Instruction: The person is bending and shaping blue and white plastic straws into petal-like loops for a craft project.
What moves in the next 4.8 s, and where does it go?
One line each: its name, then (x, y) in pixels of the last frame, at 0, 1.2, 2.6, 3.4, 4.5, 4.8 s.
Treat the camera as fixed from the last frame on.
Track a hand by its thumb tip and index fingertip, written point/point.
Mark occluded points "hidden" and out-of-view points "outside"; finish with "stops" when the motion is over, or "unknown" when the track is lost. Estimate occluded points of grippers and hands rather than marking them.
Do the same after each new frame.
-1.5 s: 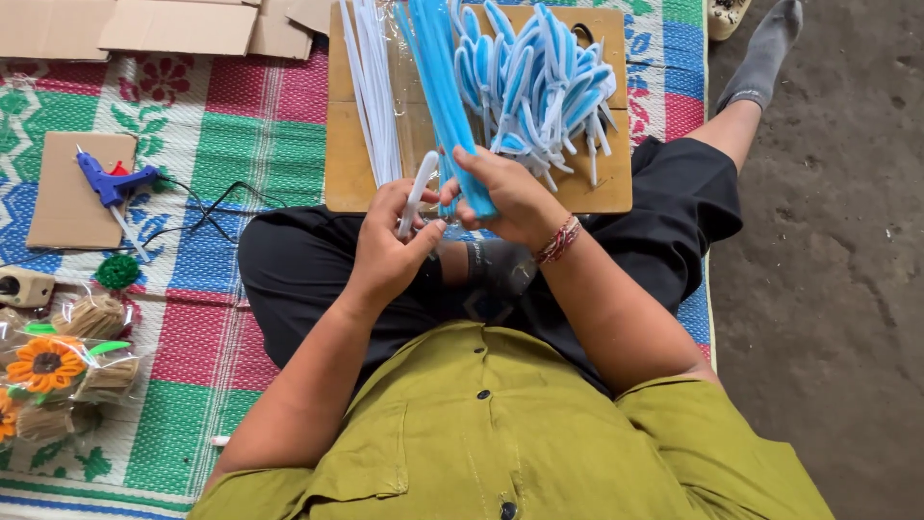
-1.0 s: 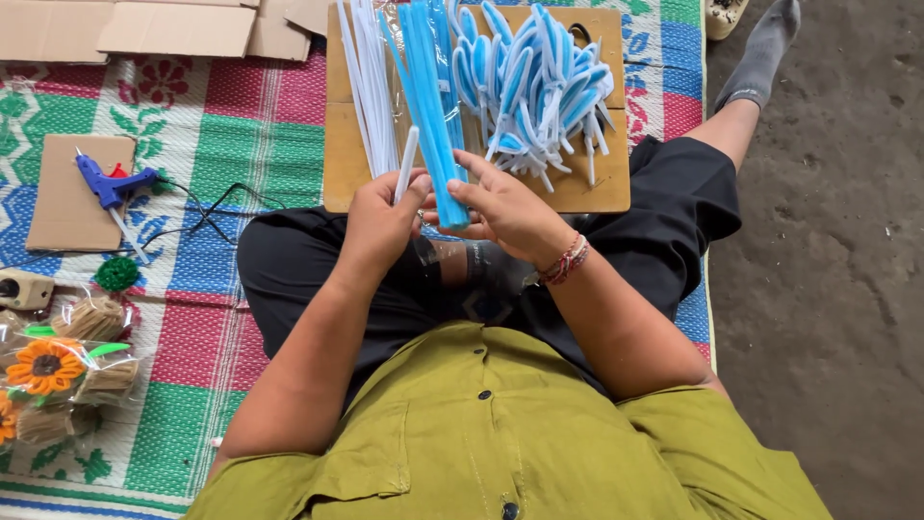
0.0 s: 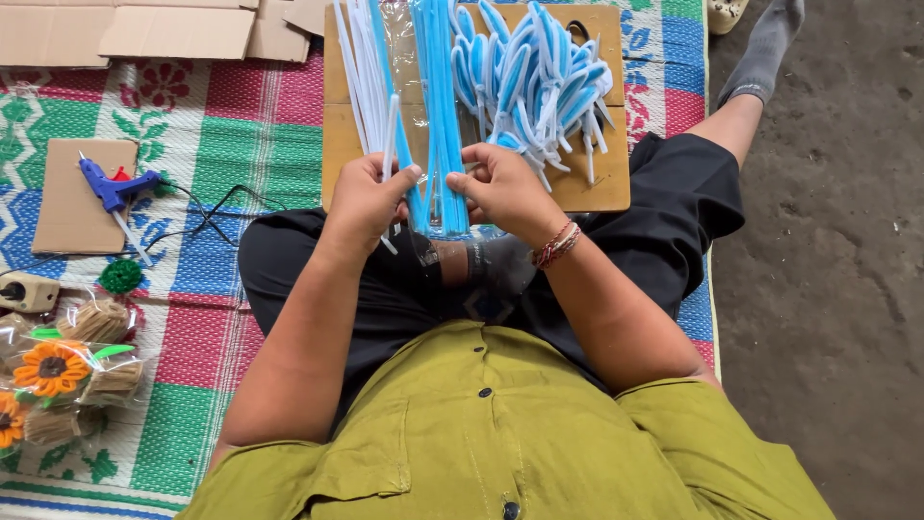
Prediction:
folded white pipe cleaner: (388, 162) (374, 254) (411, 213) (349, 173) (346, 158) (339, 150)
single blue pipe cleaner: (400, 130) (476, 188) (452, 243) (432, 215) (451, 218) (449, 212)
single blue pipe cleaner: (393, 101) (405, 131) stops
left hand: (415, 171)/(409, 176) (402, 276)/(413, 270) (445, 216)/(450, 212) (402, 165)/(410, 160) (414, 163)/(424, 164) (410, 150)/(421, 150)
right hand: (454, 178)/(453, 164) (559, 103)/(541, 92) (466, 198)/(457, 202) (452, 240)/(453, 257) (490, 249)/(481, 243) (485, 252)/(476, 242)

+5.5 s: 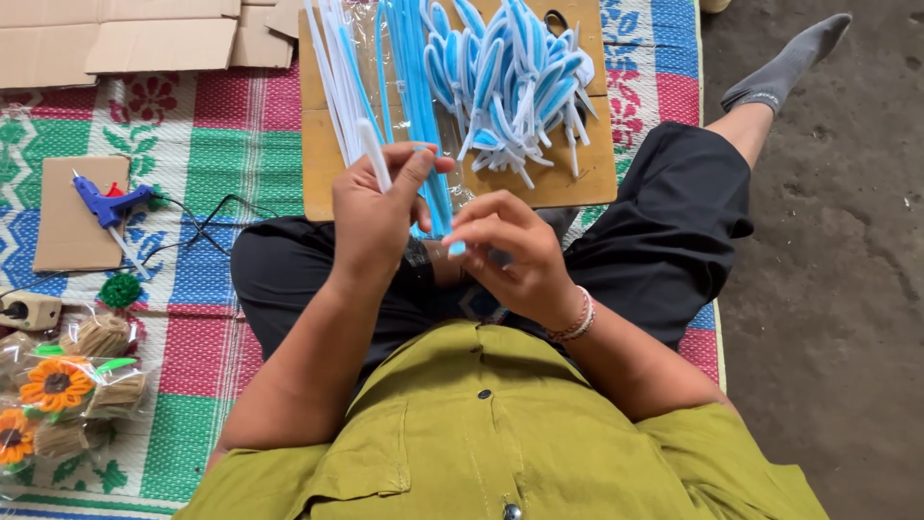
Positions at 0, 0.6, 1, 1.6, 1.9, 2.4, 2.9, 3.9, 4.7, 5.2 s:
folded white pipe cleaner: (380, 166) (408, 188) (416, 202) (422, 207) (403, 196) (371, 185) (424, 220) (429, 198) (515, 166) (535, 138)
single blue pipe cleaner: (439, 209) (456, 195) (461, 190) (469, 196) (455, 194) (452, 198) (463, 204) (444, 238) (404, 176) (430, 198)
left hand: (422, 150)/(430, 147) (451, 177)/(463, 165) (443, 195)/(463, 175) (451, 195)/(467, 177) (451, 188)/(465, 176) (422, 164)/(435, 167) (466, 181)/(477, 176) (450, 197)/(463, 202) (410, 181)/(418, 171) (411, 196)/(403, 181)
right hand: (457, 246)/(445, 240) (457, 195)/(459, 196) (458, 192)/(462, 193) (468, 184)/(468, 192) (459, 189)/(468, 198) (453, 218)/(458, 220) (460, 213)/(450, 217) (464, 208)/(480, 155) (539, 174)/(533, 169) (537, 171)/(533, 155)

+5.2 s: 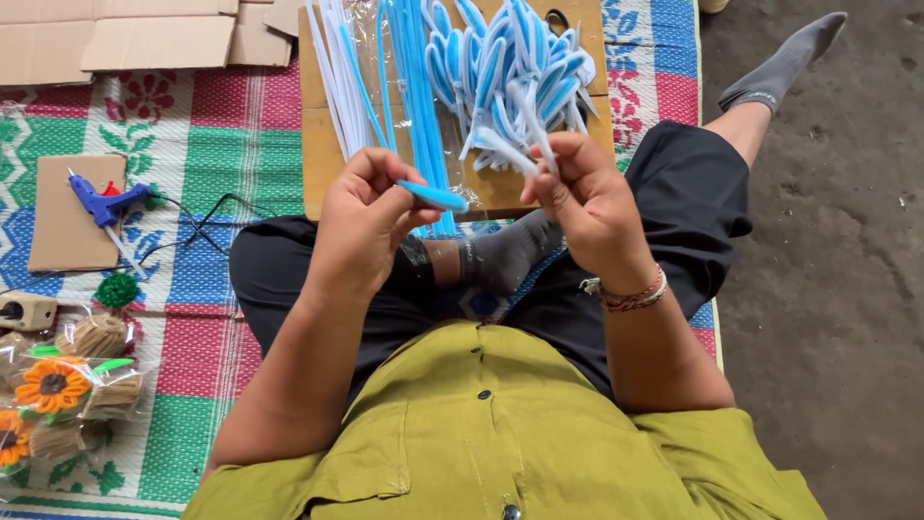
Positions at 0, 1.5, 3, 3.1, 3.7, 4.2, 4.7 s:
folded white pipe cleaner: (539, 137) (533, 146) (498, 197) (491, 190) (435, 166) (444, 158) (545, 146)
single blue pipe cleaner: (432, 196) (454, 208) (474, 203) (463, 196) (430, 176) (469, 217) (487, 227)
left hand: (412, 195)/(405, 179) (463, 208)/(459, 189) (482, 209)/(493, 215) (467, 197)/(480, 212) (439, 175)/(456, 183) (474, 214)/(484, 227) (482, 237)/(502, 244)
right hand: (540, 171)/(536, 154) (527, 171)/(516, 173) (481, 204)/(483, 200) (480, 208)/(484, 195) (493, 198)/(483, 199) (484, 209)/(477, 207) (515, 173)/(511, 184)

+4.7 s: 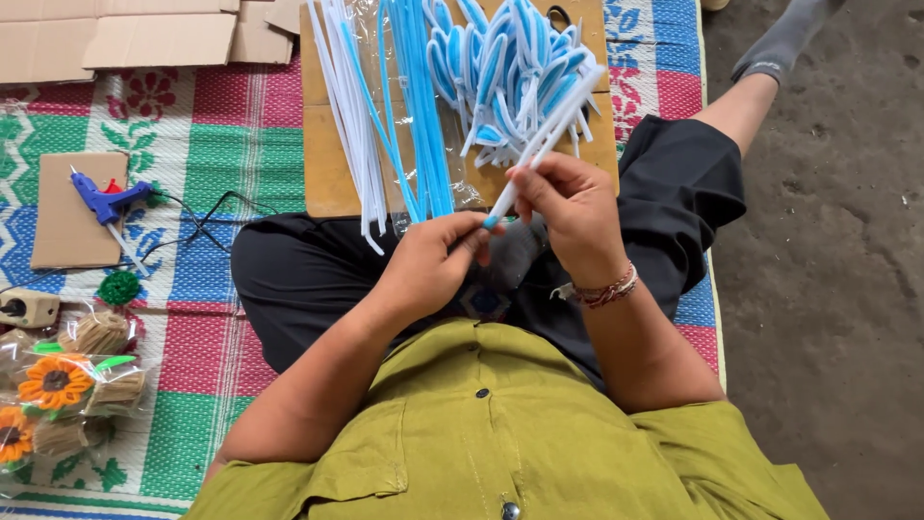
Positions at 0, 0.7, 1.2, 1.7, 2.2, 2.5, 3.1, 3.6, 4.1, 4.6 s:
folded white pipe cleaner: (546, 142) (558, 177) (547, 201) (570, 199) (548, 165) (553, 159) (538, 155) (519, 155) (561, 217) (554, 205)
single blue pipe cleaner: (488, 224) (482, 220) (454, 278) (489, 243) (489, 241) (488, 240) (488, 235) (482, 230) (459, 269) (488, 249)
left hand: (483, 234)/(503, 241) (472, 209)/(488, 218) (493, 254)/(485, 268) (493, 251)/(486, 251) (490, 222)/(489, 235) (482, 228)/(498, 240) (492, 237)/(487, 237) (482, 230)/(488, 236) (484, 245)/(485, 260) (489, 261)/(486, 257)
right hand: (516, 169)/(512, 181) (519, 188)/(510, 202) (496, 259)/(493, 245) (498, 236)/(498, 242) (499, 224)/(502, 239) (506, 224)/(511, 233) (491, 227)/(509, 230) (570, 192)/(669, 133) (498, 239)/(501, 224) (503, 244)/(502, 243)

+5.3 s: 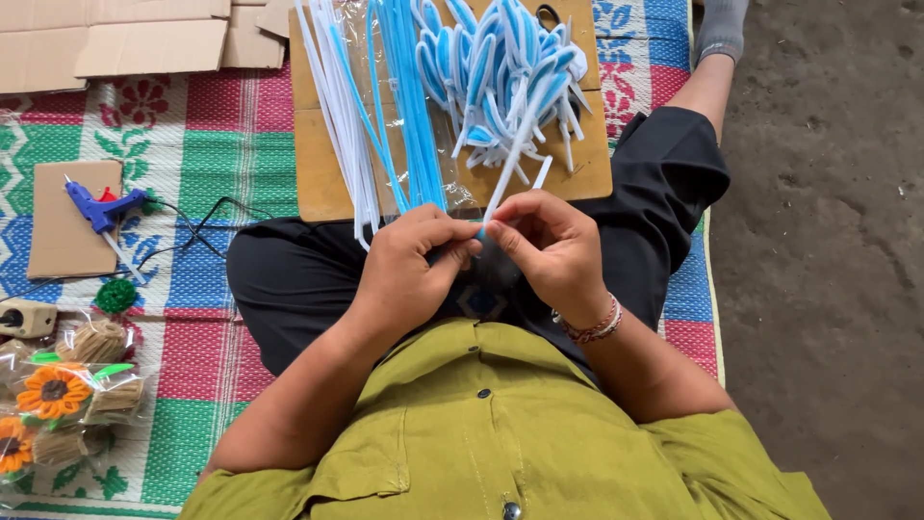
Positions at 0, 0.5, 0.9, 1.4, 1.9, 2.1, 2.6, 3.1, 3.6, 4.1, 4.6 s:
folded white pipe cleaner: (510, 176) (483, 214) (483, 222) (492, 215) (458, 220) (452, 228) (462, 230) (460, 219) (471, 219) (469, 235) (466, 222)
single blue pipe cleaner: (479, 234) (472, 229) (464, 241) (477, 222) (455, 224) (450, 226) (457, 212) (451, 214) stops
left hand: (471, 241)/(481, 237) (470, 234)/(450, 228) (464, 212)/(458, 198) (470, 231)/(492, 226) (451, 190)/(469, 183) (444, 186)/(464, 180) (444, 185)/(464, 188) (441, 193)/(444, 189) (434, 195)/(430, 210) (435, 205)/(443, 195) (431, 192)/(430, 194)
right hand: (486, 226)/(492, 217) (485, 227)/(481, 220) (492, 218)/(488, 222) (493, 205)/(489, 206) (467, 228)/(469, 225) (458, 227)/(456, 233) (454, 234)/(448, 245) (460, 234)/(468, 245) (471, 222)/(482, 228) (476, 228)/(472, 240) (471, 236)/(471, 260)

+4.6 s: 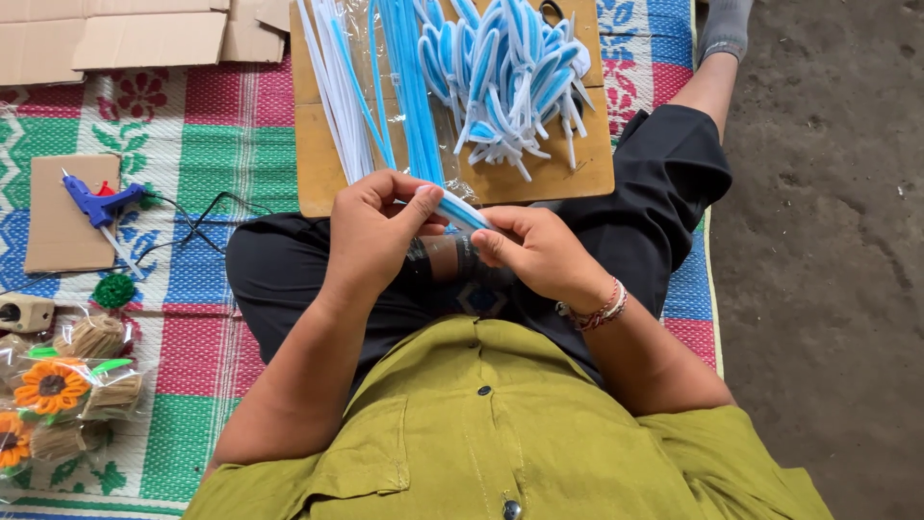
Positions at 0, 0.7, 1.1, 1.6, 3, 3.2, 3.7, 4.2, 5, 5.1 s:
folded white pipe cleaner: (469, 218) (488, 245) (487, 248) (471, 203) (464, 211) (458, 218) (465, 217) (477, 202) (468, 205) (469, 214)
single blue pipe cleaner: (456, 214) (480, 248) (477, 258) (467, 232) (467, 244) (459, 249) (463, 253) (458, 252) (463, 227) (464, 231)
left hand: (435, 187)/(433, 190) (463, 256)/(473, 266) (485, 249)/(483, 278) (472, 221)/(481, 220) (487, 238)/(493, 259) (495, 255)/(482, 285) (501, 270)/(481, 282) (472, 216)/(493, 213) (458, 226)/(467, 252) (460, 228)/(463, 259)
right hand: (474, 232)/(474, 256) (501, 234)/(502, 246) (500, 232)/(501, 239) (485, 217)/(488, 205) (470, 220)/(472, 219) (465, 229)/(465, 228) (464, 232)/(464, 233) (466, 214)/(470, 212) (481, 207)/(495, 189) (466, 222)/(466, 200)

